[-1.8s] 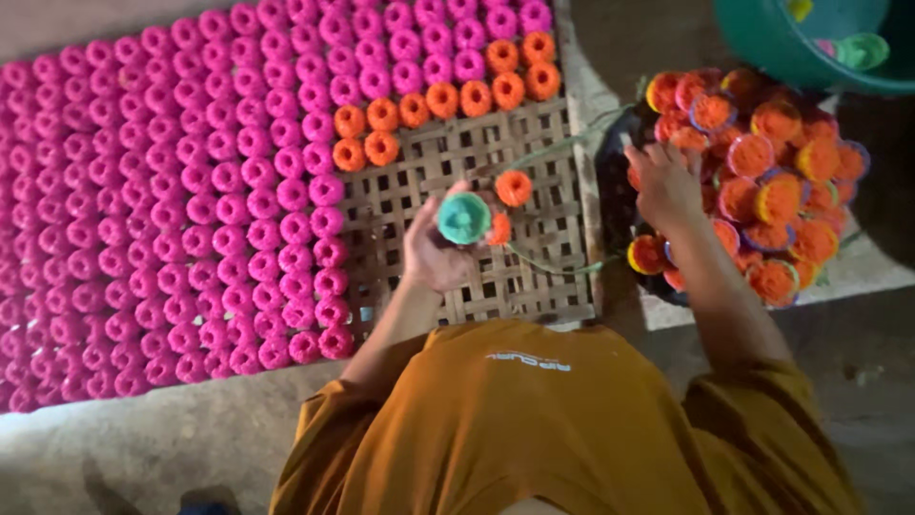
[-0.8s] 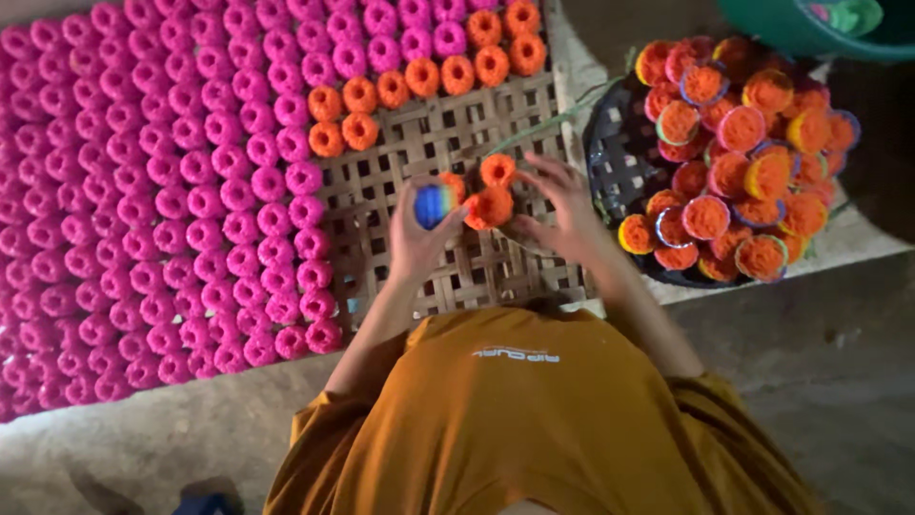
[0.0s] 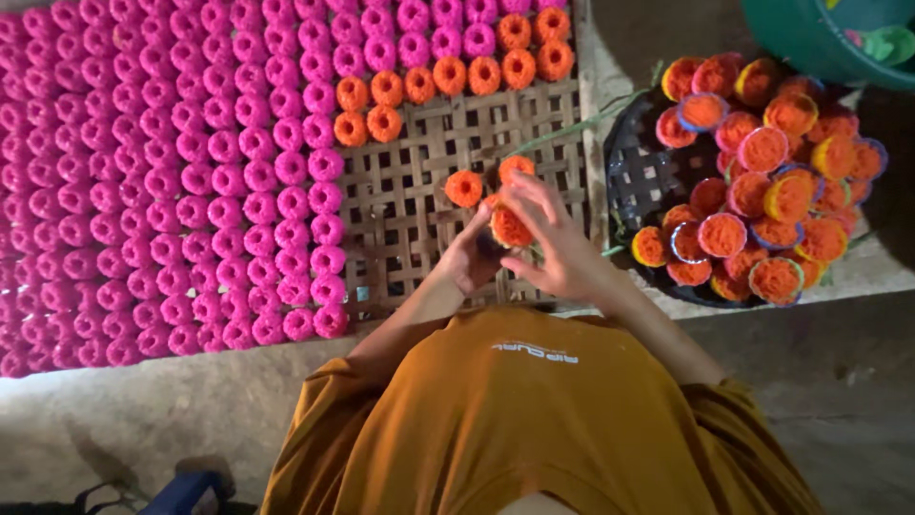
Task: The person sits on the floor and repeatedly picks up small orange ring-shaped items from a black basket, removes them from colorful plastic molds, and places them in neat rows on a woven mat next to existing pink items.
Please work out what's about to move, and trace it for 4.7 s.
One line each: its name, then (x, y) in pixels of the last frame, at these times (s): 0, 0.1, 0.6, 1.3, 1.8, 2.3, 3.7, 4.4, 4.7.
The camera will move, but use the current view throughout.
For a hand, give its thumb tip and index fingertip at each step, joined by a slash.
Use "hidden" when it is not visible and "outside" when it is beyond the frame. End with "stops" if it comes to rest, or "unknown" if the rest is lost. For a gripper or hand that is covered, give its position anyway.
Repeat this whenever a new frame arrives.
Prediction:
stack of blue and green plastic molds: (463, 210) (464, 211) (472, 216) (470, 228) (435, 206) (461, 216) (417, 216) (747, 57) (787, 49)
orange ring: (512, 225) (502, 226) (508, 228) (487, 221) (527, 93) stops
red plastic mold: hidden hidden (493, 192) (493, 192) (486, 186) (472, 232) (535, 234) hidden hidden
left hand: (485, 205)/(512, 196) (477, 210)/(503, 192) (485, 219)/(483, 196) (466, 231)/(471, 213) (459, 212)/(428, 190) (462, 221)/(459, 195) (433, 221)/(405, 200) (597, 206)/(575, 101) (541, 207)/(529, 158)
right hand: (509, 263)/(507, 196) (526, 237)/(523, 172) (510, 235)/(514, 225) (501, 221)/(504, 213) (488, 215)/(496, 157) (487, 255)/(483, 190) (509, 275)/(507, 231) (781, 86)/(794, 44) (853, 22)/outside

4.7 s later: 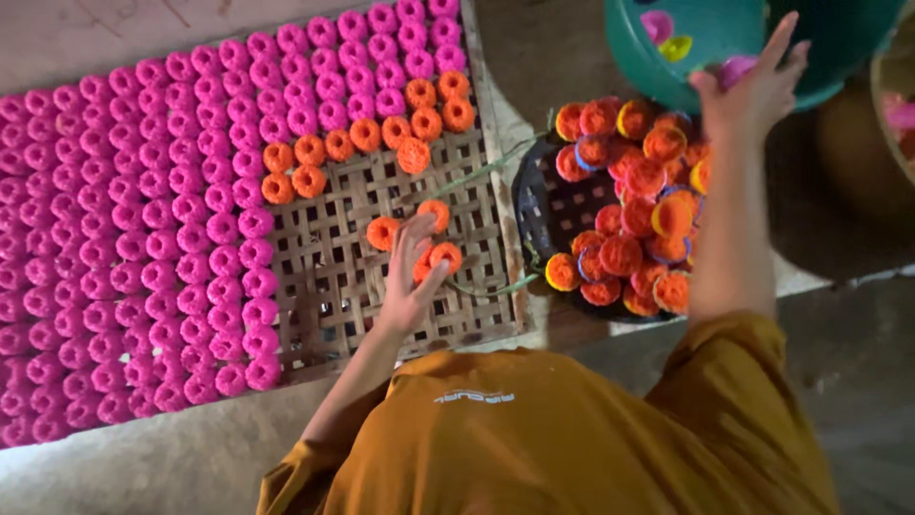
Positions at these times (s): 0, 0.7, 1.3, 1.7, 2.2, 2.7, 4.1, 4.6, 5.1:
stack of blue and green plastic molds: (647, 101) (717, 79) hidden hidden hidden hidden hidden hidden hidden
stack of pink plastic molds: hidden hidden (412, 286) (397, 286) (373, 283) (355, 275) (386, 283) (381, 256) (357, 245)
blue plastic mold: hidden hidden (430, 288) (411, 287) (397, 285) (384, 283) (405, 263) (411, 261) (405, 270)
orange ring: hidden hidden hidden (411, 289) (384, 250) (359, 214) stops
left hand: (444, 263)/(430, 217) (434, 263)/(433, 231) (391, 250)/(431, 246) (399, 292)/(410, 259) (387, 290)/(375, 249) (372, 281)/(355, 247) (365, 269)/(379, 250) (384, 266)/(372, 244) (347, 256)/(335, 229)
right hand: (695, 76)/(789, 14) (555, 200)/(553, 140) (424, 316)/(393, 252) (390, 318)/(369, 251) (414, 303)/(402, 287) (393, 295)/(373, 251) (387, 286)/(385, 270) (393, 282)/(375, 234) (377, 297)/(361, 259)

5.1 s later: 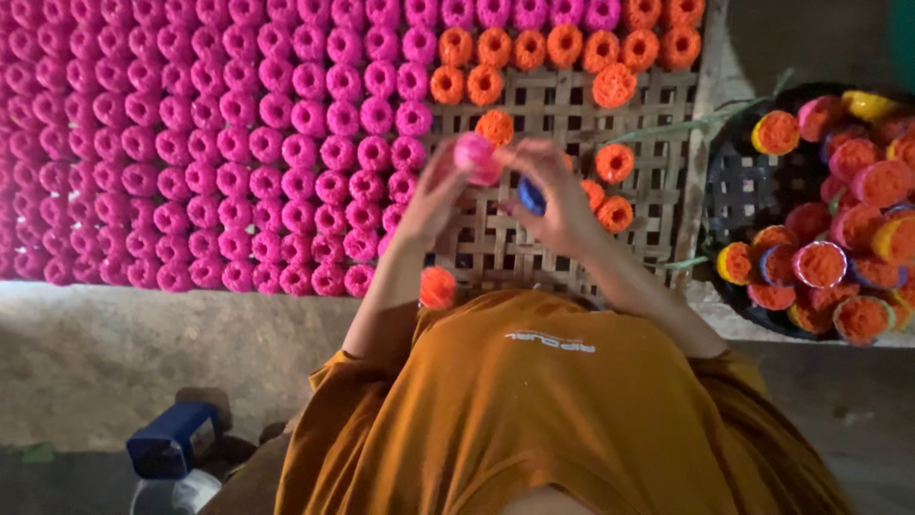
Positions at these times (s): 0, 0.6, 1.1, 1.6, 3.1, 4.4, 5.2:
stack of pink plastic molds: (478, 159) (372, 193) (473, 211) (487, 201) (545, 178) (584, 203) (528, 156)
blue plastic mold: (530, 196) (533, 197) (536, 198) (529, 202) (600, 195) (620, 212) (618, 169)
left hand: (467, 167)/(459, 137) (360, 197)/(358, 174) (466, 199)/(478, 180) (492, 206)/(494, 181) (543, 187)/(543, 157) (559, 190)/(585, 180) (530, 167)/(536, 137)
right hand: (491, 215)/(491, 171) (436, 252)/(423, 197) (494, 221)/(494, 178) (505, 218)/(507, 193) (571, 197)/(584, 170) (585, 243)/(600, 158) (600, 167)/(599, 148)

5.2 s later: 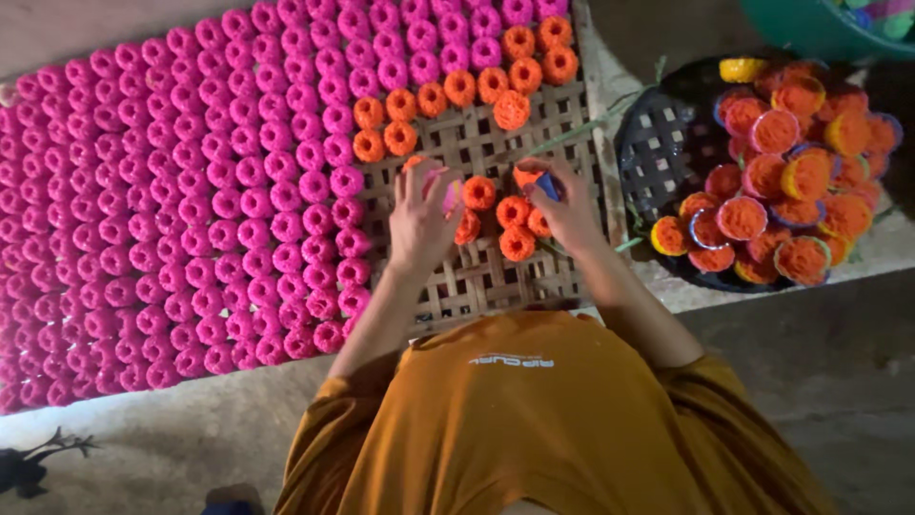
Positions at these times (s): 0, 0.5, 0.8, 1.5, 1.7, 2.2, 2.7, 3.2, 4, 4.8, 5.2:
stack of pink plastic molds: (452, 197) (452, 175) (574, 189) outside (890, 25) hidden hidden hidden hidden hidden hidden
blue plastic mold: (546, 187) (535, 220) (567, 227) (861, 52) (836, 35) hidden hidden hidden hidden hidden hidden
stack of yellow and blue plastic molds: hidden hidden hidden hidden hidden (585, 186) (514, 218) (487, 237) (490, 234) (463, 238) (465, 234)
pink plastic mold: hidden hidden hidden hidden hidden (657, 134) (515, 183) (518, 175) stops
left hand: (461, 205)/(456, 179) (472, 192)/(443, 154) (601, 234)/(568, 131) (649, 291)/(661, 205) (651, 275)/(678, 226) (570, 163)/(570, 139) (495, 203)/(492, 171) (456, 212)/(479, 191) (469, 237)/(479, 199) (460, 232)/(471, 213) (464, 237)/(475, 222)
right hand: (529, 190)/(525, 173) (523, 217)/(517, 196) (582, 195)/(540, 184) (811, 75)/(901, 17) (696, 199)/(729, 143) (668, 175)/(698, 143) (510, 236)/(517, 186) (490, 257)/(485, 209) (489, 253)/(482, 230) (488, 261)/(477, 236) (486, 255)/(484, 229)

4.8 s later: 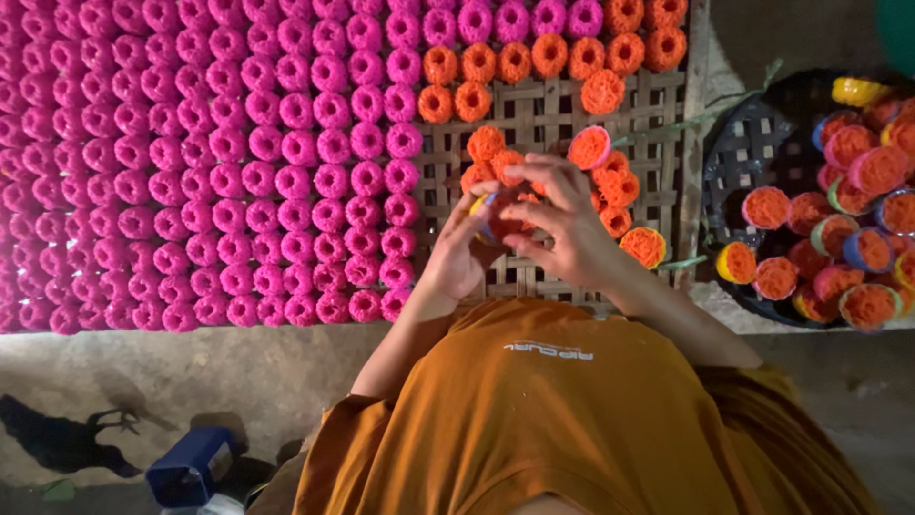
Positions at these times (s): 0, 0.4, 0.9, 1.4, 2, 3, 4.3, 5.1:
stack of yellow and blue plastic molds: (485, 212) (486, 207) (463, 189) (465, 177) (503, 197) (491, 188) (443, 195) (442, 196)
pink plastic mold: (589, 147) (589, 147) (591, 147) (585, 157) (517, 220) (522, 185) (456, 194) (460, 196)
orange ring: (602, 92) (602, 92) (602, 92) (602, 92) (602, 92) (602, 92) hidden (558, 100)
orange ring: (589, 147) (589, 147) (582, 148) (581, 154) (518, 212) hidden (528, 102) (528, 102)
left hand: (481, 204)/(495, 185) (485, 210)/(498, 196) (480, 208)/(484, 195) (483, 211)/(490, 188) (487, 195)/(510, 178) (496, 189)/(498, 171) (443, 191)/(434, 174) (445, 193)/(435, 177)
right hand: (508, 239)/(501, 211) (506, 232)/(508, 204) (559, 175)/(572, 124) (570, 169)/(589, 117) (517, 242)/(516, 181) (516, 215)/(514, 190) (565, 102)/(577, 91) (549, 105)/(562, 95)

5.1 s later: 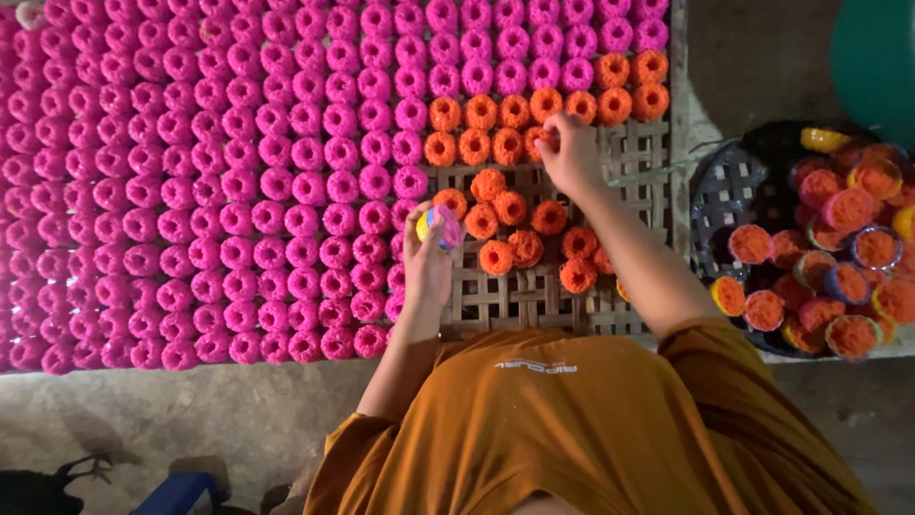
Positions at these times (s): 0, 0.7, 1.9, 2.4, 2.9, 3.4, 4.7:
stack of yellow and blue plastic molds: (437, 226) (441, 224) (482, 217) (878, 66) hidden hidden hidden
pink plastic mold: (450, 229) (452, 228) (494, 220) (892, 79) hidden hidden hidden
orange ring: (548, 217) (573, 146) (560, 139) stops
orange ring: (488, 185) (488, 185) (488, 185) (488, 185) (488, 185) (596, 150) (642, 137)
orange ring: (449, 203) (449, 203) (449, 203) (449, 203) (442, 198) (443, 184) (437, 180)
orange ring: (509, 207) (509, 207) (608, 140) (593, 141) stops
orange ring: (480, 220) (480, 220) (480, 220) (480, 220) (480, 220) (480, 220) (478, 182)
left hand: (440, 223)/(430, 208) (443, 219)/(433, 204) (480, 213)/(473, 194) (525, 207)/(518, 172) (435, 201)/(432, 179) (434, 179)/(424, 172) (434, 174)/(424, 167)
right hand: (539, 141)/(551, 131) (578, 141)/(588, 131) (596, 144)/(617, 123) (808, 83)/(819, 73) (528, 161)/(521, 157) (597, 148)/(609, 121) (480, 176)/(485, 162)

